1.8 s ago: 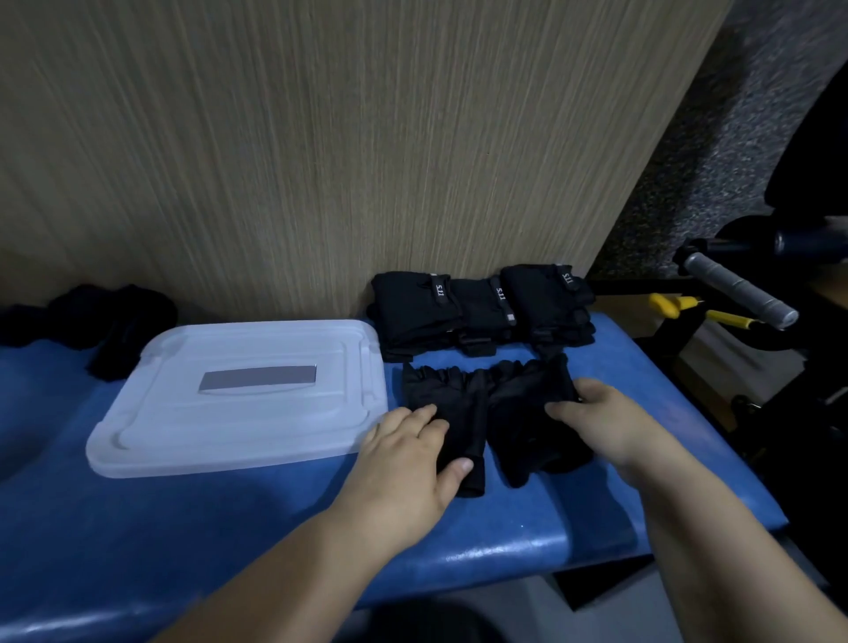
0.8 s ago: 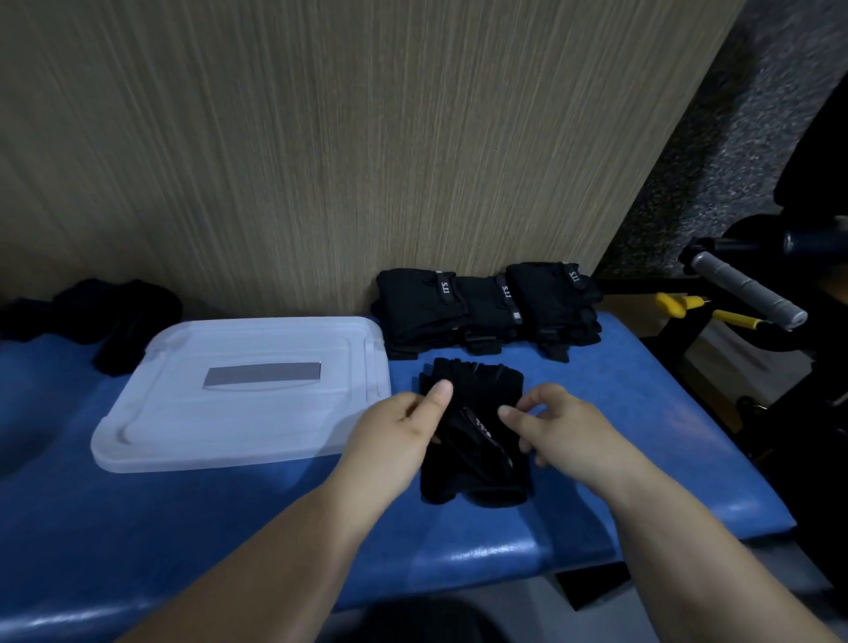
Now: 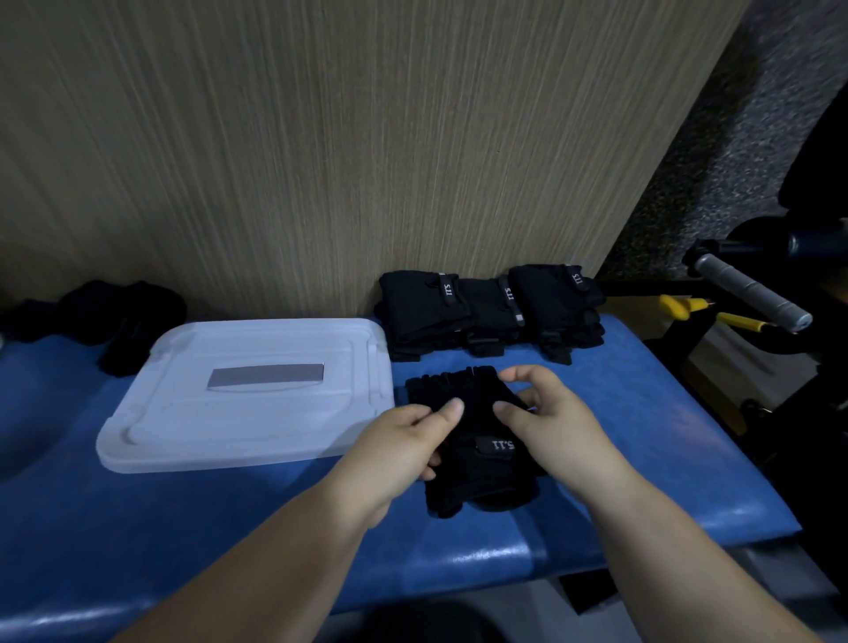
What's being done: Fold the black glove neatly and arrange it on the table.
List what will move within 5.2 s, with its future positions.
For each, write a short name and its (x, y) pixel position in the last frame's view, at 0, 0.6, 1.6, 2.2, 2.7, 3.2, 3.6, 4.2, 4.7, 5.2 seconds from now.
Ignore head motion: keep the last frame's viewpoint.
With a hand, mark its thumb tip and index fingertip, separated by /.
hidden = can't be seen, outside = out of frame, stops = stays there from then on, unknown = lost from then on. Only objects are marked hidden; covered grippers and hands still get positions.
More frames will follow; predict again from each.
black fingerless glove: (457, 448) (463, 452) (465, 451) (471, 452) (489, 427) (475, 439) (485, 445) (477, 451) (471, 453) (464, 445)
black fingerless glove: (477, 435) (466, 440) (471, 442) (476, 443) (493, 417) hidden hidden hidden hidden hidden
left hand: (463, 400)/(459, 440) (453, 428)/(426, 435) (432, 459)/(462, 423) (427, 468)/(464, 439) (450, 429)/(454, 432) (432, 417)/(413, 380) (476, 463)/(474, 393) (474, 462)/(467, 398) (443, 451)/(425, 388) (463, 439)/(405, 387)
right hand: (493, 401)/(495, 375) (490, 428)/(492, 405) (504, 448)/(484, 411) (540, 483)/(492, 437) (506, 471)/(499, 438) (507, 431)/(504, 386) (521, 436)/(484, 377) (486, 439)/(463, 395) (492, 448)/(502, 395) (479, 454)/(494, 423)

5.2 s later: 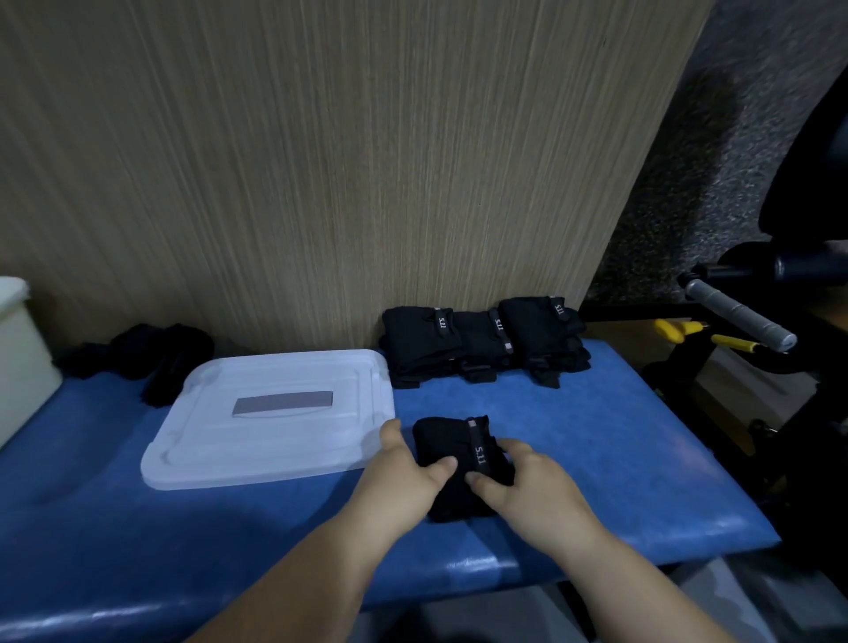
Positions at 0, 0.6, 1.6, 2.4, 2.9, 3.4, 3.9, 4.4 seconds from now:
black fingerless glove: (460, 464) (485, 378) (474, 323) (476, 328) (448, 321) (478, 318) stops
left hand: (453, 456)/(403, 411) (479, 377)/(468, 367) (458, 309)/(447, 295) (470, 314)/(463, 297) (425, 312)/(420, 298) (214, 386)/(208, 373) (149, 392)/(132, 373) (136, 377)/(151, 372)
right hand: (468, 469)/(483, 442) (499, 380)/(506, 365) (488, 316)/(511, 288) (486, 313)/(489, 290) (455, 306)/(459, 299) (279, 380)/(285, 364) (180, 370)/(200, 355) (195, 368)/(190, 361)

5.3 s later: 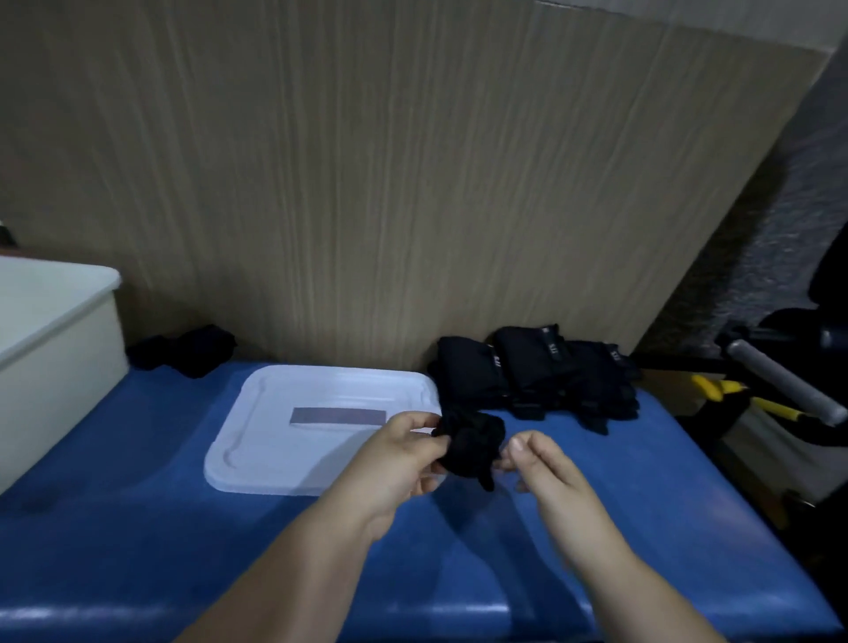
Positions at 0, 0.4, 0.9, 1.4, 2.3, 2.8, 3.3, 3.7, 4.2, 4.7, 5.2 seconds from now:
black fingerless glove: (469, 444) (519, 471) (521, 473) (517, 476) (520, 481) (537, 463) (525, 477) (488, 470) (516, 472) (537, 480) (572, 483)
left hand: (452, 438)/(450, 425) (502, 467)/(514, 442) (504, 471)/(503, 468) (511, 480)/(516, 473) (504, 474)/(502, 472) (522, 483)/(521, 482) (516, 436)/(522, 466) (482, 444)/(497, 443) (510, 454)/(524, 439) (530, 447)/(536, 446) (571, 463)/(545, 410)
right hand: (508, 447)/(497, 464) (552, 459)/(524, 464) (542, 490)/(528, 482) (530, 491)/(553, 490) (522, 511)/(531, 476) (574, 475)/(583, 473) (561, 488)/(544, 466) (558, 516)/(524, 502) (562, 447)/(542, 469) (583, 457)/(576, 466) (628, 468)/(629, 457)

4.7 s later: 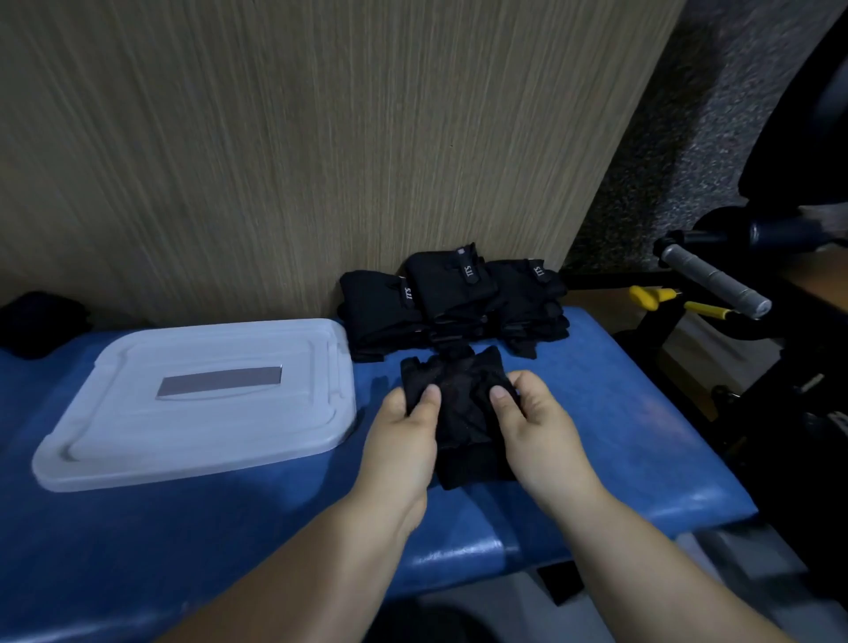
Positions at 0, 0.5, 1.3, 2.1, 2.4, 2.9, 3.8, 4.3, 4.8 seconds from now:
black fingerless glove: (462, 415) (503, 412) (493, 417) (536, 404) stops
black fingerless glove: (40, 323) (40, 323) (40, 323) (40, 323) (40, 323) (40, 323) (38, 357) (264, 376) (388, 429)
left hand: (435, 383)/(443, 382) (485, 393)/(455, 340) (503, 422)/(490, 384) (306, 404)/(306, 390) (105, 405)/(108, 390) outside outside (223, 396)/(209, 347) (366, 438)/(359, 418)
right hand: (493, 386)/(485, 397) (546, 390)/(549, 378) (521, 414)/(524, 379) (390, 411)/(386, 389) (200, 408)/(205, 386) (40, 352)/(61, 318) outside/(21, 351) (236, 387)/(245, 390) (409, 472)/(389, 464)

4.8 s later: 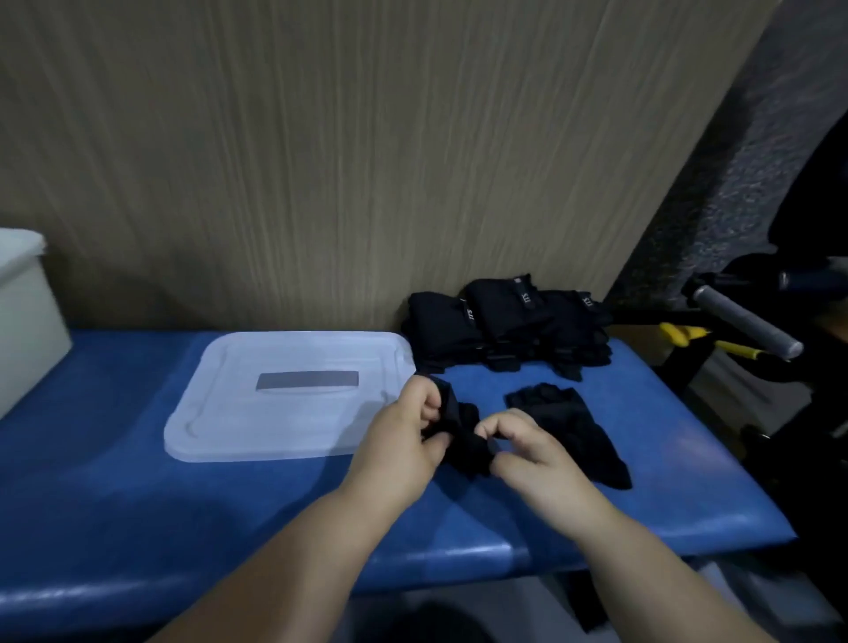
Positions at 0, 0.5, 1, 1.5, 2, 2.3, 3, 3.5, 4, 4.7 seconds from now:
black fingerless glove: (460, 430) (459, 421) (476, 411) (487, 413) (483, 420) (489, 424) stops
left hand: (443, 435)/(445, 415) (442, 421)/(446, 421) (441, 397)/(433, 411) (451, 423)/(446, 425) (446, 405)/(443, 396) (453, 407)/(469, 395) (480, 430)/(469, 402) (487, 437)/(476, 402) (507, 455)/(514, 416) (506, 444)/(511, 418)
right hand: (488, 465)/(471, 456) (472, 456)/(490, 445) (496, 428)/(509, 426) (535, 416)/(535, 407) (526, 425)/(530, 402) (515, 403)/(511, 383) (499, 434)/(500, 397) (510, 435)/(506, 397) (587, 423)/(607, 439) (569, 402)/(570, 388)

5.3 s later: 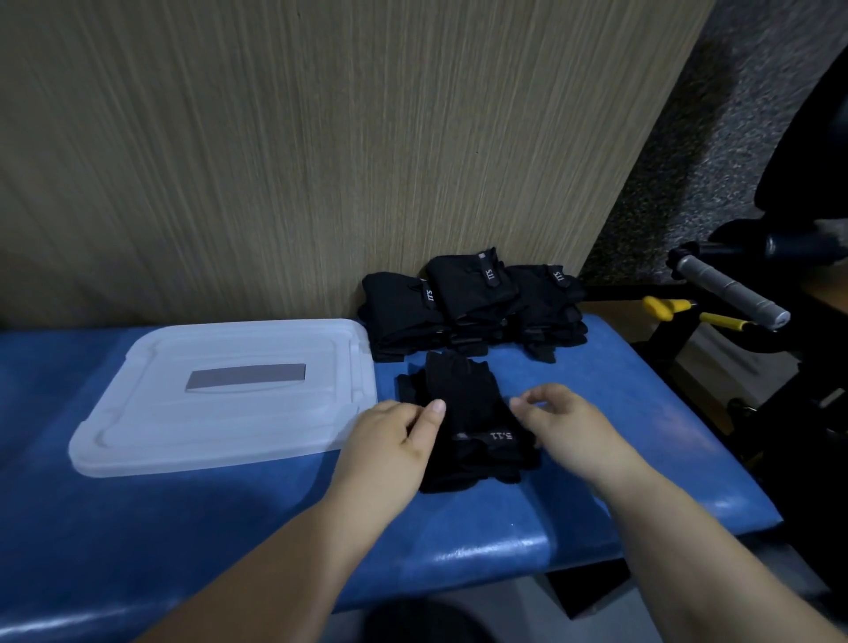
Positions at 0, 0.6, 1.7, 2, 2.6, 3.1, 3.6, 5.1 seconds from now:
black fingerless glove: (474, 414) (456, 414) (450, 425) (454, 430) (459, 428) (463, 401) hidden hidden
black fingerless glove: (431, 431) (438, 441) (448, 435) (450, 440) (454, 438) (460, 426) (464, 431) (454, 441)
left hand: (436, 396)/(427, 445) (434, 413)/(418, 449) (445, 434)/(450, 397) (397, 450)/(437, 403) (417, 453)/(456, 430) (428, 415)/(439, 408) (421, 404)/(400, 360) (458, 451)/(453, 391)
right hand: (510, 396)/(516, 402) (474, 407)/(475, 380) (469, 432)/(457, 400) (499, 419)/(479, 404) (523, 487)/(479, 425) (490, 433)/(488, 425) (493, 403)/(502, 428) (463, 434)/(459, 389)

